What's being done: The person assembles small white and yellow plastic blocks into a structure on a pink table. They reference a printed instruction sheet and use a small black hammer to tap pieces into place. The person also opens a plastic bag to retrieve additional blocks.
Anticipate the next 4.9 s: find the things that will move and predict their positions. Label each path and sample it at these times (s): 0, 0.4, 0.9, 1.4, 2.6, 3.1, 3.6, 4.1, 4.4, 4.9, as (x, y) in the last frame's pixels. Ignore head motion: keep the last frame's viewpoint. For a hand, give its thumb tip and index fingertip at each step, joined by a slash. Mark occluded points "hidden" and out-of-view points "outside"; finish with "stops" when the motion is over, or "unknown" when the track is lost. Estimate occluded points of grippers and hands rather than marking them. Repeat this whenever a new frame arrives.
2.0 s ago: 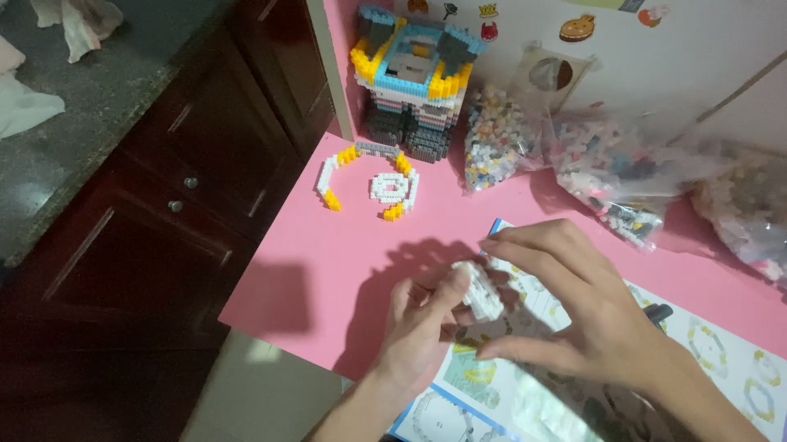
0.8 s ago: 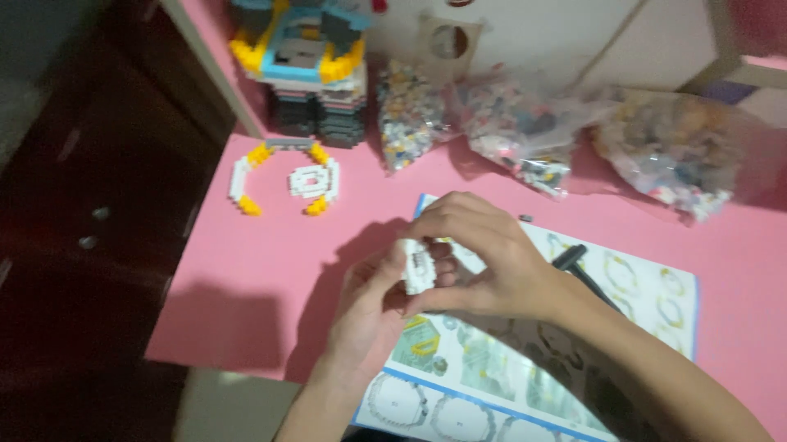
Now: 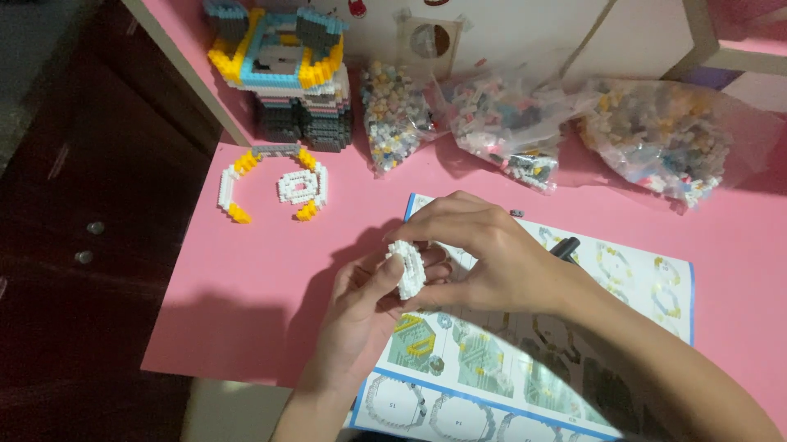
white block ring: (407, 269) (410, 269) (409, 277) (408, 279) (367, 249) (374, 262) (338, 264) (249, 266) (243, 266) (250, 280)
left hand: (399, 261)/(427, 251) (403, 254)/(431, 249) (403, 272)/(424, 270) (409, 275)/(423, 266) (382, 257)/(362, 230) (387, 271)/(368, 241) (344, 276)/(325, 250) (262, 284)/(220, 266) (255, 294)/(204, 259) (273, 304)/(217, 240)
right hand: (404, 312)/(394, 241) (402, 307)/(392, 248) (407, 311)/(385, 249) (409, 312)/(385, 248) (399, 262)/(384, 250) (401, 282)/(387, 247) (368, 285)/(351, 245) (283, 292)/(267, 236) (283, 293)/(267, 233) (288, 297)/(255, 242)

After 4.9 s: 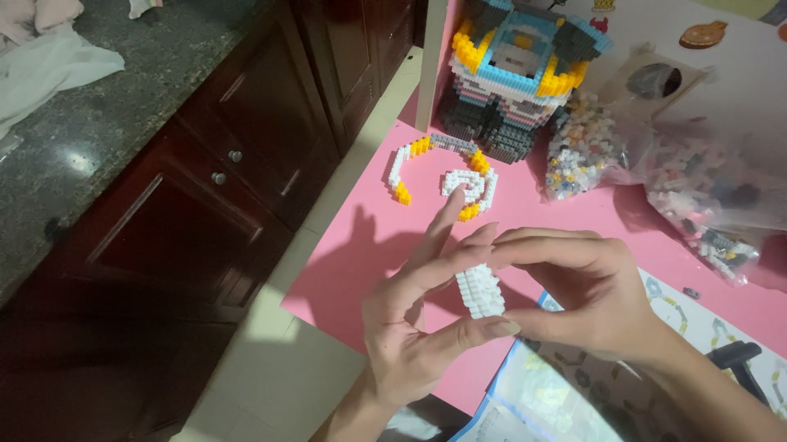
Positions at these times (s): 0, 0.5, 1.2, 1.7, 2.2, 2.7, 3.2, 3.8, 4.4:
white block ring: (480, 291) (484, 301) (449, 281) (434, 167) (426, 170) stops
left hand: (509, 329)/(481, 245) (514, 342)/(491, 247) (466, 315)/(392, 198) (416, 204)/(382, 119) (426, 226)/(397, 144) (425, 236)/(396, 147) stops
right hand: (501, 320)/(483, 251) (500, 336)/(484, 263) (463, 312)/(434, 256) (422, 188)/(443, 152) (418, 189)/(437, 163) (412, 189)/(435, 169) (408, 180)/(427, 167) (409, 181)/(425, 169) (420, 184)/(439, 171)

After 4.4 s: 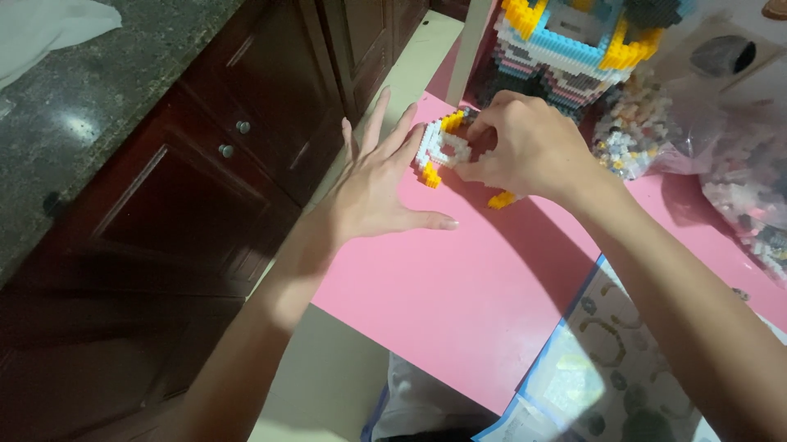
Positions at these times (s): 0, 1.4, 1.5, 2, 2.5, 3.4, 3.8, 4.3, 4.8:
white block ring: (500, 168) (500, 168) (490, 164) (492, 160) (495, 162) (513, 260) (585, 364) outside outside
left hand: (456, 227)/(425, 125) (452, 228)/(424, 125) (453, 231)/(424, 125) (458, 230)/(410, 98) (458, 231)/(411, 99) (487, 241)/(482, 202) (578, 361)/(590, 348) outside/(705, 404) outside/(703, 392)
right hand: (453, 165)/(473, 151) (484, 181)/(511, 167) (484, 179)/(516, 164) (477, 178)/(506, 155) (486, 177)/(514, 158) (512, 266)/(540, 273) (572, 391)/(596, 339) outside/(705, 407) outside/(749, 427)

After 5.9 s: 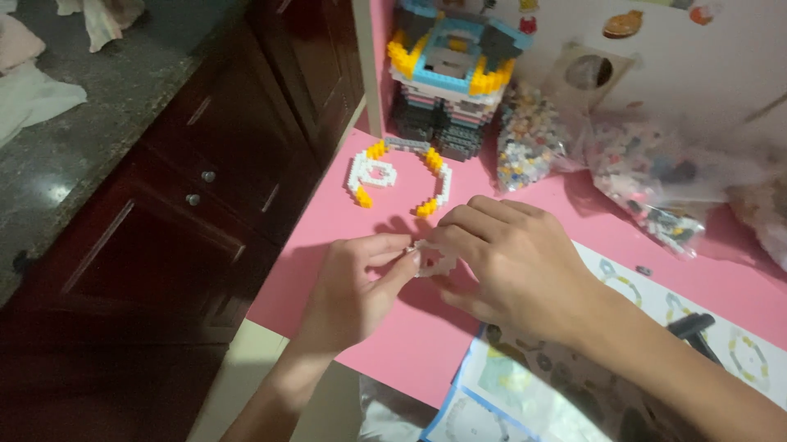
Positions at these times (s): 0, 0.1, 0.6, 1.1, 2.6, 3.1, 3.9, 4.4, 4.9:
white block ring: (432, 258) (424, 247) (434, 177) (419, 178) stops
left hand: (415, 256)/(439, 253) (407, 243)/(425, 257) (338, 225)/(335, 207) (317, 226)/(302, 209) (317, 226)/(306, 210) (330, 225)/(311, 206) (333, 224)/(316, 207) (376, 223)/(338, 173) (379, 224)/(348, 183)
right hand: (434, 285)/(440, 248) (430, 269)/(436, 235) (430, 197)/(451, 173) (417, 200)/(434, 170) (441, 156)/(441, 162) (477, 207)/(458, 191) (467, 207)/(455, 190) (448, 222)/(460, 188) (446, 227)/(453, 194)

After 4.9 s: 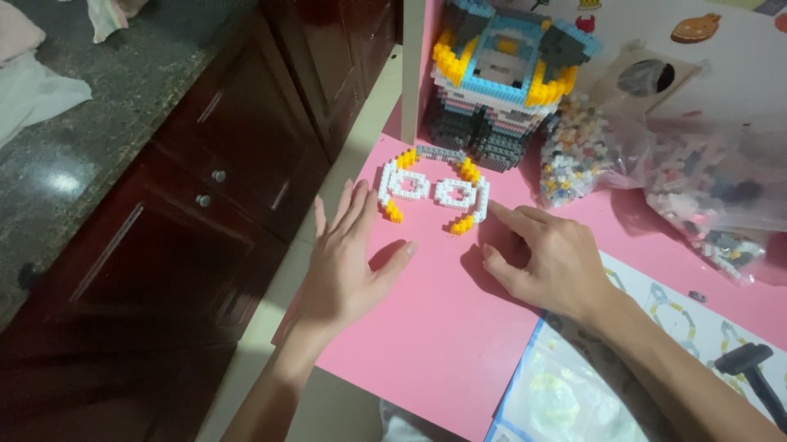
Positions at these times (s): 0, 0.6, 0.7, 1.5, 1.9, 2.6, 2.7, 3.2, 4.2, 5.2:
small black hammer: (765, 393) (765, 393) (765, 393) (765, 393) (765, 393) (765, 393) (765, 393) (765, 393) (765, 393) (782, 354)
tiny grey block: (697, 296) (697, 296) (697, 296) (697, 296) (697, 296) (697, 296) (697, 296) (697, 296) hidden outside
left hand: (415, 245)/(379, 197) (416, 173)/(422, 161) (434, 172)/(433, 161) (368, 149)/(391, 138) (366, 152)/(384, 134) (490, 240)/(511, 221) (632, 414)/(632, 342) outside/(684, 371) (655, 434)/(670, 364) (663, 419)/(652, 332)
right hand: (485, 247)/(491, 209) (473, 192)/(473, 175) (475, 178)/(456, 174) (451, 178)/(450, 196) (466, 172)/(428, 179) (719, 406)/(691, 384) (751, 435)/(754, 412) outside (693, 275)/(697, 266) outside

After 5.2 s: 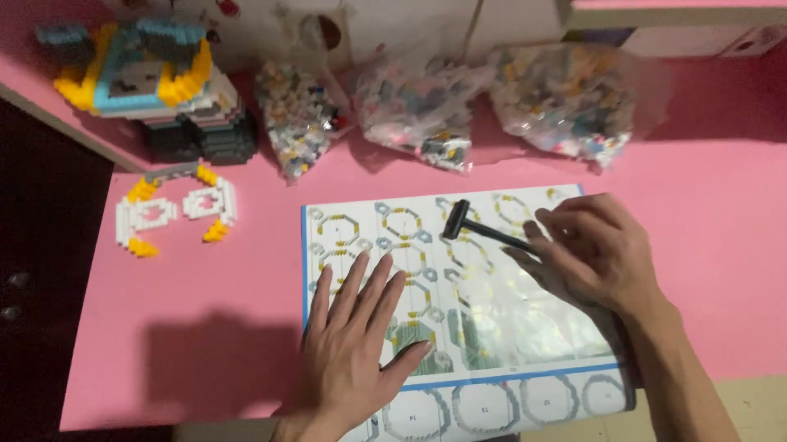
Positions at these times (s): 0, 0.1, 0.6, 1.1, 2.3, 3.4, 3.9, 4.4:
small black hammer: (507, 239) (504, 237) (508, 224) (539, 216) (544, 277) (546, 272) (563, 272) hidden
printed instruction sheet: (461, 313) (461, 313) (461, 313) (461, 313) (461, 313) (461, 313) (461, 313) (481, 317)
left hand: (432, 342)/(403, 270) (432, 340)/(403, 272) (375, 378)/(367, 357) (395, 401)/(352, 302) (385, 371)/(351, 297) (486, 440)/(482, 355) outside/(464, 369) outside/(442, 371)
right hand: (540, 241)/(546, 217) (521, 255)/(532, 231) (528, 246)/(542, 226) (569, 226)/(571, 229) (568, 290)/(584, 289) (577, 287)/(582, 282) (633, 315)/(622, 293) unknown

